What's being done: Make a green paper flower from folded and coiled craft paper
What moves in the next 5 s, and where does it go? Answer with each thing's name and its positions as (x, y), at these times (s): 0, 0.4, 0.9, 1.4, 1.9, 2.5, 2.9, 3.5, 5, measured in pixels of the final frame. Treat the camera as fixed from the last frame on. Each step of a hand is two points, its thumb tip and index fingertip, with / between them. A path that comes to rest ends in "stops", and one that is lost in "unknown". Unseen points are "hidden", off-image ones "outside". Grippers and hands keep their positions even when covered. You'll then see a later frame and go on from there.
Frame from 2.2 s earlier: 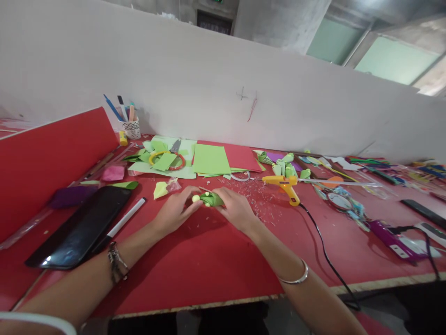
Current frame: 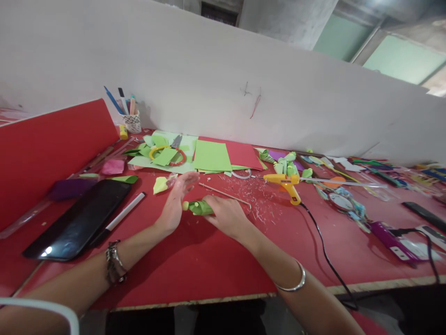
rolled green paper flower with yellow tip: (199, 207) (197, 213) (196, 214) (197, 216) (209, 191) (206, 195) (204, 205) (191, 185) (194, 178)
left hand: (181, 180)/(197, 176) (184, 184)/(199, 180) (183, 186)/(198, 180) (182, 185)/(198, 180) (179, 178)/(192, 176) (209, 204)/(209, 192) (209, 208)/(214, 199) (198, 191)/(196, 192) (204, 196)/(201, 199)
right hand: (204, 214)/(205, 206) (202, 219)/(201, 209) (201, 221)/(202, 210) (202, 222)/(201, 212) (209, 200)/(207, 194) (203, 207)/(204, 204) (209, 207)/(202, 202) (202, 205)/(204, 214) (199, 208)/(195, 212)

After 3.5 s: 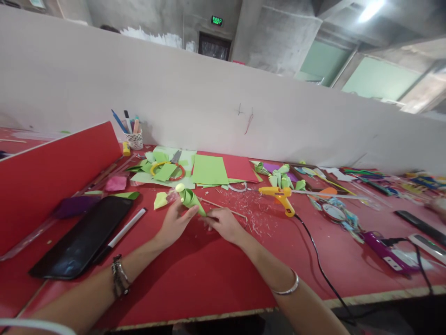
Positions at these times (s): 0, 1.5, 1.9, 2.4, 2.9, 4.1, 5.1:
rolled green paper flower with yellow tip: (190, 200) (193, 193) (205, 189) (212, 189) (334, 239) hidden hidden
left hand: (197, 206)/(195, 207) (202, 211)/(200, 213) (211, 205)/(206, 212) (219, 210)/(213, 212) (182, 240)/(180, 234) (178, 249)/(181, 241) (177, 254)/(181, 241)
right hand: (201, 219)/(203, 228) (198, 222)/(193, 226) (207, 217)/(203, 226) (214, 220)/(208, 223) (333, 270)/(322, 270) unknown

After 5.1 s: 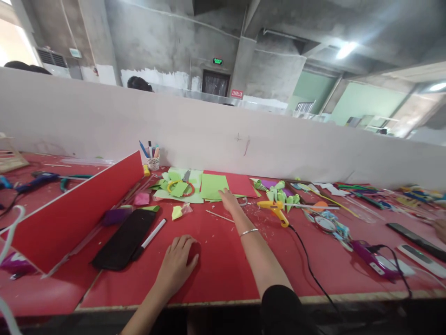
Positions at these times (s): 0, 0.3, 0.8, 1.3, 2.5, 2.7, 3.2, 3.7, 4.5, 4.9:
green craft paper sheet: (215, 187) (215, 185) (206, 223) (206, 243) (211, 248) (207, 245) (218, 265) (214, 253) (215, 238) (216, 218)
left hand: (193, 254)/(196, 244) (193, 253)/(196, 238) (189, 226)/(183, 211) (189, 239)/(199, 226) (191, 247)/(189, 237) (190, 247)/(191, 239) (188, 254)/(198, 258) (201, 272)/(210, 245) (206, 248)/(203, 256) (212, 232)/(216, 237)
right hand: (219, 199)/(219, 193) (220, 197)/(222, 192) (216, 228)/(210, 226) (220, 264)/(214, 264) (233, 243)/(230, 237) (233, 246)/(240, 224) (242, 263)/(228, 265) (235, 261)/(233, 267) (236, 233)/(238, 242) (235, 229)/(229, 229)

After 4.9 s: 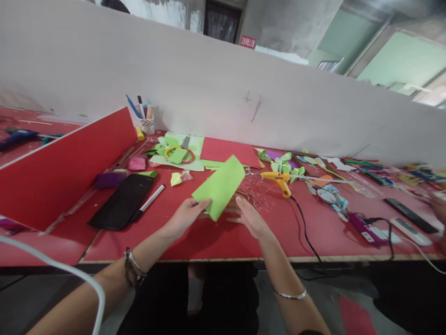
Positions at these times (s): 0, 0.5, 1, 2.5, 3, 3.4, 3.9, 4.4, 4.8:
green craft paper sheet: (220, 187) (221, 190) (214, 188) (215, 194) (214, 196) (214, 199) (216, 196) (216, 196) (214, 203)
left hand: (213, 200)/(217, 205) (212, 187)/(210, 177) (212, 184)/(212, 190) (214, 188)/(214, 190) (213, 186)/(213, 185) (214, 188)/(214, 187) (215, 189)/(215, 194) (219, 197)/(219, 197) (214, 188)/(215, 186)
right hand: (237, 198)/(230, 197) (222, 189)/(221, 179) (219, 184)/(217, 182) (225, 181)/(218, 179) (221, 184)/(217, 181) (223, 183)/(217, 183) (229, 175)/(224, 183) (233, 174)/(225, 180) (228, 178)/(228, 187)

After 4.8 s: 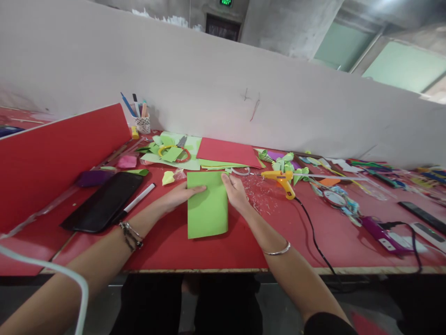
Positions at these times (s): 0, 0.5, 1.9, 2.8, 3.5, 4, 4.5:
green craft paper sheet: (207, 204) (207, 203) (210, 181) (209, 181) (207, 176) (204, 174) (203, 169)
left hand: (207, 187)/(209, 185) (204, 181)/(207, 186) (209, 192)/(206, 204) (208, 199)/(198, 204) (206, 194)/(194, 202) (204, 191)/(196, 206) (203, 188)/(195, 206)
right hand: (223, 175)/(223, 187) (224, 175)/(227, 187) (222, 174)/(227, 190) (223, 174)/(216, 185) (219, 176)/(210, 189) (214, 182)/(218, 198) (215, 181)/(221, 198)

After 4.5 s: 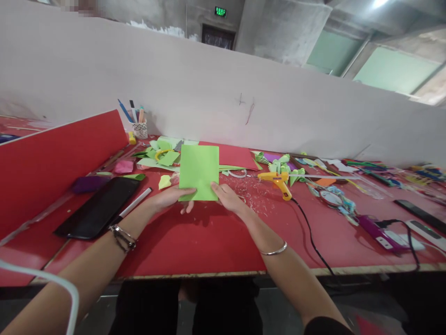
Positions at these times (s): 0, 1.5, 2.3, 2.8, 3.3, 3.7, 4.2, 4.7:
green craft paper sheet: (199, 173) (199, 187) (201, 192) (200, 216) (198, 216) (201, 217) (213, 219) (193, 209)
left hand: (199, 192)/(191, 210) (199, 189)/(198, 186) unknown
right hand: (211, 184)/(217, 201) (209, 186)/(207, 193) (215, 182)/(216, 191) (204, 195)/(207, 202) (206, 195)/(208, 201) (208, 197)/(208, 203) (204, 198)/(202, 201) (213, 194)/(212, 196)

